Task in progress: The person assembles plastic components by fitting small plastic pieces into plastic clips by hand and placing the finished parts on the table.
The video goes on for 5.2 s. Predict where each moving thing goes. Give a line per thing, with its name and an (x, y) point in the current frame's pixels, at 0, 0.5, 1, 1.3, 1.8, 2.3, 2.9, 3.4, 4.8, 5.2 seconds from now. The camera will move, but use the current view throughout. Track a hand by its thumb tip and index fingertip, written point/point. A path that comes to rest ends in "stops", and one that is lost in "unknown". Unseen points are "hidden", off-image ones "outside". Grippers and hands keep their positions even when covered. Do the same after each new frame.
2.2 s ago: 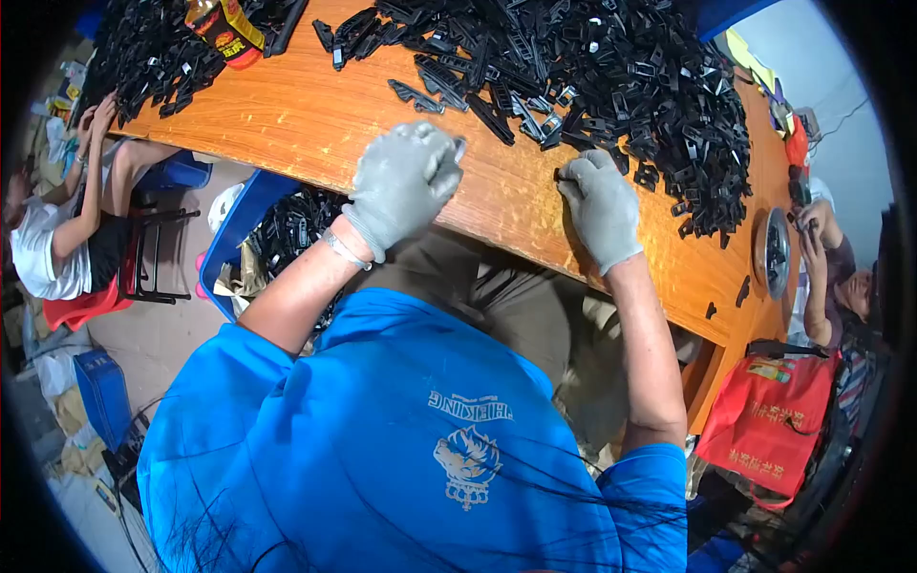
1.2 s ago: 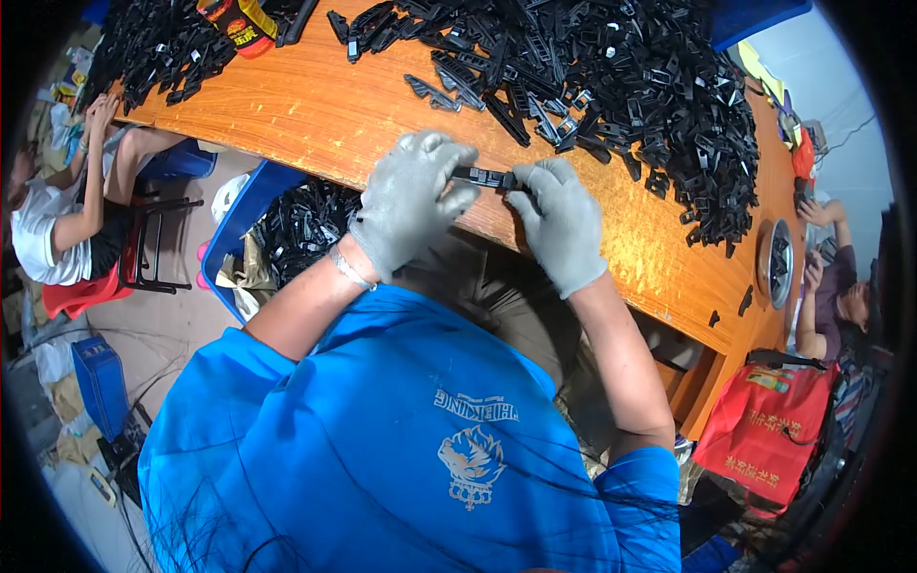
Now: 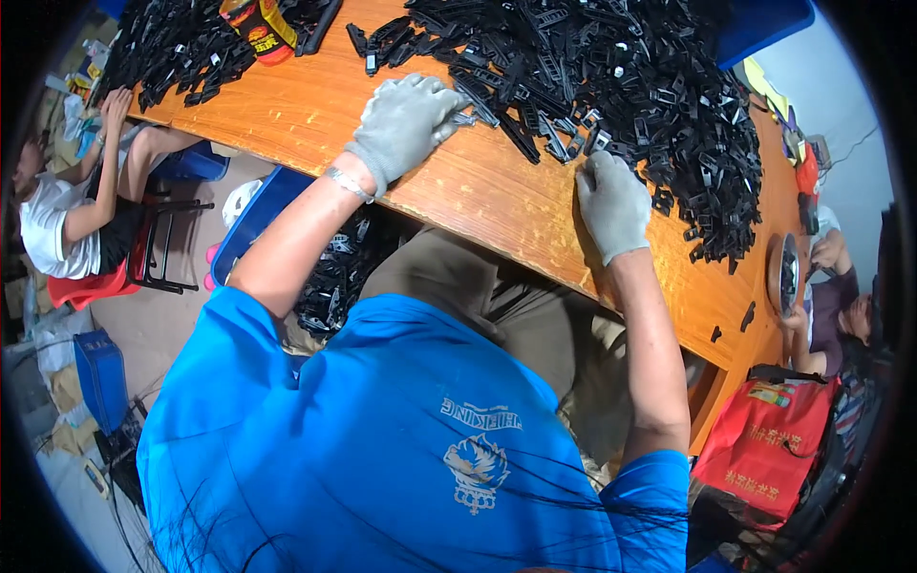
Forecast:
round metal bowl of black parts: (785, 275) (785, 275) (785, 275) (753, 310) (743, 327) (401, 229) (147, 137) (161, 103) (111, 193) (111, 193)
long black plastic clip: (457, 116) (503, 177) (489, 174) stops
small black plastic piece: hidden (585, 194) hidden hidden hidden hidden hidden hidden hidden (589, 243)
left hand: (451, 124)/(460, 102) (496, 180)/(504, 159) (599, 218)/(611, 191) (732, 297)/(704, 294) (703, 290)/(697, 300) (356, 168)/(366, 170) (149, 185)/(152, 183) (170, 122)/(169, 129) (656, 235)/(660, 233) (573, 240)/(587, 214)
right hand: (576, 173)/(588, 168) (575, 198)/(578, 186) (565, 227)/(562, 215) (549, 217)/(551, 205) (575, 210)/(574, 198) (578, 206)/(580, 189) (586, 212)/(584, 198) (591, 221)/(588, 206) (650, 248)/(655, 250) (602, 260)/(601, 246)

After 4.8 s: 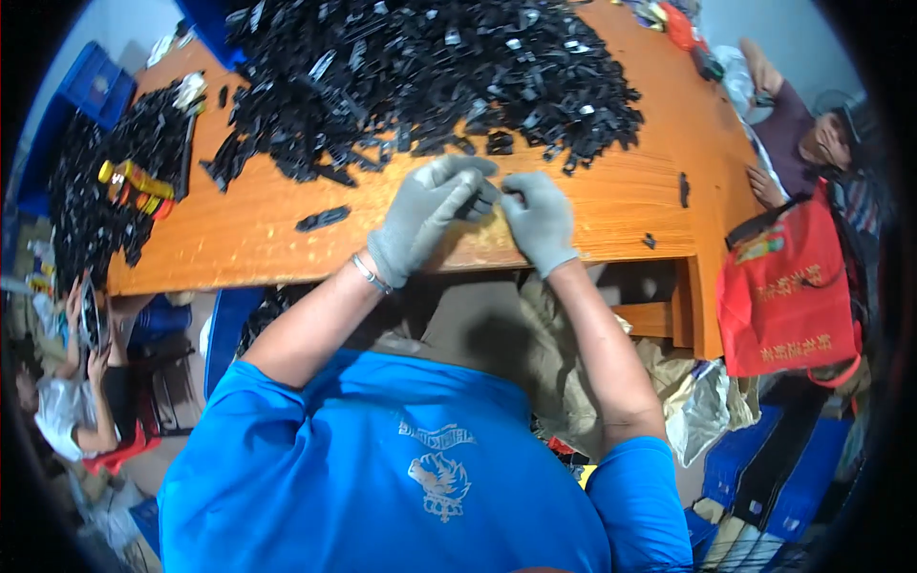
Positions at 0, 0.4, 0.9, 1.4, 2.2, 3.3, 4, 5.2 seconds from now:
small black plastic piece: hidden (429, 222) (378, 234) (347, 205) hidden hidden hidden hidden
long black plastic clip: hidden hidden hidden hidden hidden (371, 212) (325, 247) hidden
small black plastic piece: hidden hidden hidden hidden (410, 141) (421, 208) hidden hidden
left hand: (470, 175)/(488, 171) (411, 229)/(416, 200) (358, 240)/(357, 230) (319, 228)/(315, 219) (349, 187)/(345, 175) (358, 222)/(352, 210) (305, 257)/(304, 244) (364, 215)/(358, 206)
right hand: (512, 191)/(517, 189) (447, 229)/(443, 218) (382, 244)/(379, 228) (348, 214)/(348, 205) (427, 156)/(419, 140) (424, 217)/(417, 204) (355, 242)/(352, 234) (418, 207)/(415, 194)

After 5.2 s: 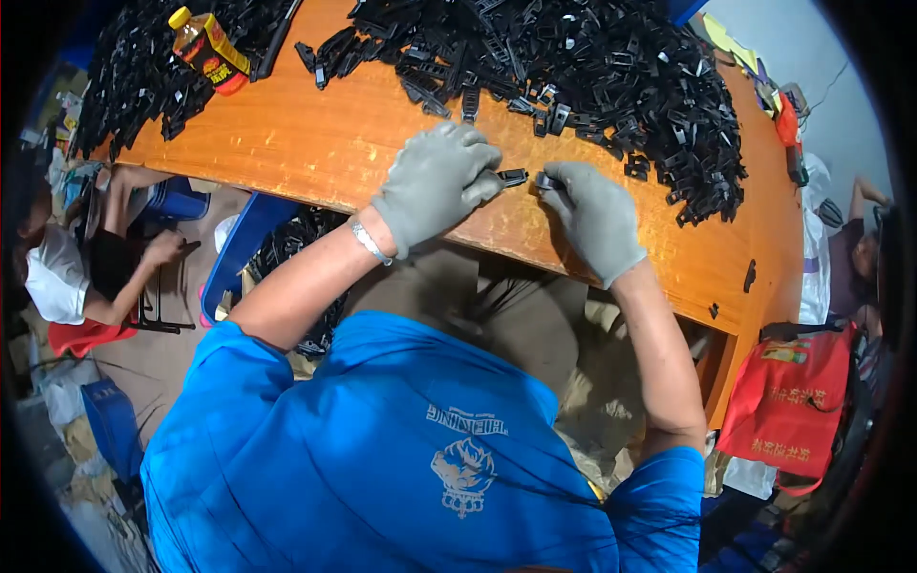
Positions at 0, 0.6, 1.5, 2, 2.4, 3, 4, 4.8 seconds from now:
long black plastic clip: (509, 178) (484, 168) hidden hidden hidden hidden hidden hidden
small black plastic piece: (546, 182) (498, 167) hidden hidden hidden hidden hidden hidden
long black plastic clip: hidden hidden (443, 127) (444, 156) (437, 156) hidden hidden hidden
small black plastic piece: hidden hidden hidden hidden hidden (558, 107) (517, 148) (457, 168)
left hand: (494, 182)/(488, 168) (484, 180)/(473, 169) (433, 135)/(436, 116) (425, 165)/(426, 145) (427, 166)/(423, 153) (430, 98)/(420, 60) (424, 177)/(438, 162) (414, 186)/(412, 166)
right hand: (548, 197)/(550, 183) (498, 184)/(494, 167) (551, 168)/(542, 154) (501, 170)/(500, 160) (449, 166)/(445, 155) (551, 120)/(564, 99) (509, 160)/(513, 132) (464, 179)/(461, 163)

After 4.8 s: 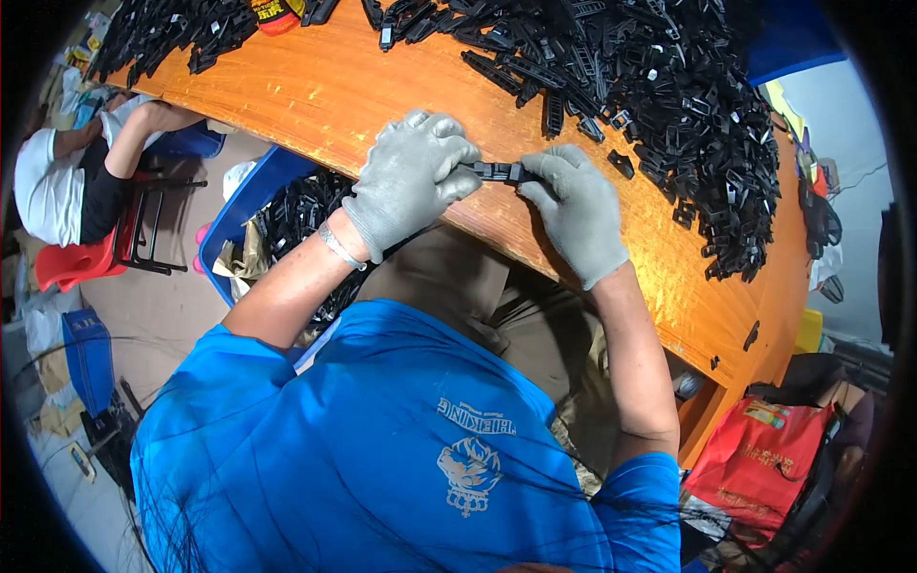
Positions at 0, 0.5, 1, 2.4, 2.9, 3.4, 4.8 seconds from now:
long black plastic clip: (491, 170) (494, 172) (422, 179) hidden hidden hidden hidden
long black plastic clip: hidden hidden hidden (546, 166) (525, 163) (520, 153) hidden
small black plastic piece: hidden hidden hidden (581, 203) (549, 166) hidden hidden
left hand: (468, 180)/(471, 159) (474, 182)/(473, 168) (403, 187)/(413, 170) (535, 161)/(539, 151) (511, 170)/(505, 155) (515, 162)/(504, 148) (548, 185)/(550, 170)
right hand: (522, 186)/(523, 169) (522, 182)/(520, 171) (455, 198)/(458, 184) (587, 214)/(588, 198) (551, 179)/(551, 164) (526, 167)/(528, 154) (584, 206)/(585, 194)

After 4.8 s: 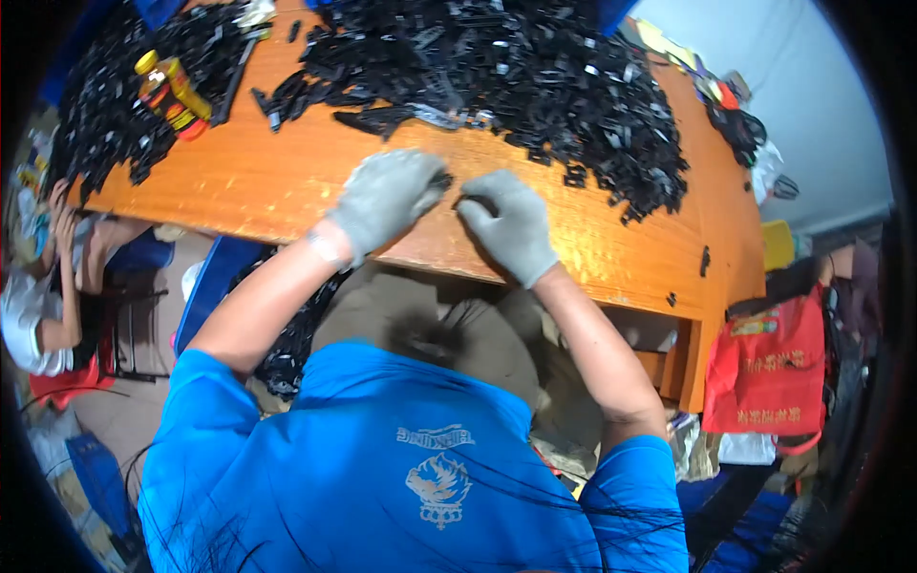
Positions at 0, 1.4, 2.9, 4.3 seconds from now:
long black plastic clip: (440, 182) (314, 228) hidden hidden
left hand: (434, 199)/(432, 186) (298, 234)/(301, 218) (369, 185)/(365, 169) (400, 131)/(394, 105)
right hand: (468, 204)/(466, 193) (443, 193)/(441, 185) (418, 190)/(419, 176) (521, 193)/(520, 183)

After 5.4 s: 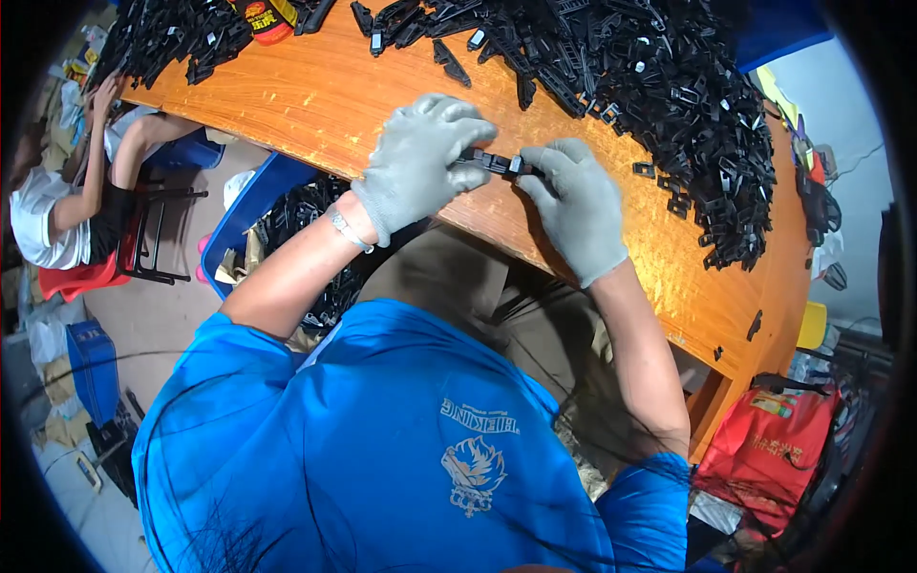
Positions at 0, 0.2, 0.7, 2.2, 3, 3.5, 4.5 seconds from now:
long black plastic clip: (489, 162) (487, 161) (365, 179) hidden hidden hidden hidden
small black plastic piece: hidden hidden hidden hidden hidden (602, 111) (566, 165)
left hand: (479, 169)/(485, 143) (465, 170)/(463, 148) (338, 183)/(352, 152) (441, 157)/(442, 135) (408, 99)/(434, 72) (500, 72)/(510, 54) (472, 155)/(474, 132)
right hand: (523, 181)/(526, 165) (515, 176)/(514, 161) (579, 174)/(579, 159) (496, 161)/(500, 149) (599, 157)/(600, 147) (619, 121)/(611, 112) (551, 164)/(554, 148)

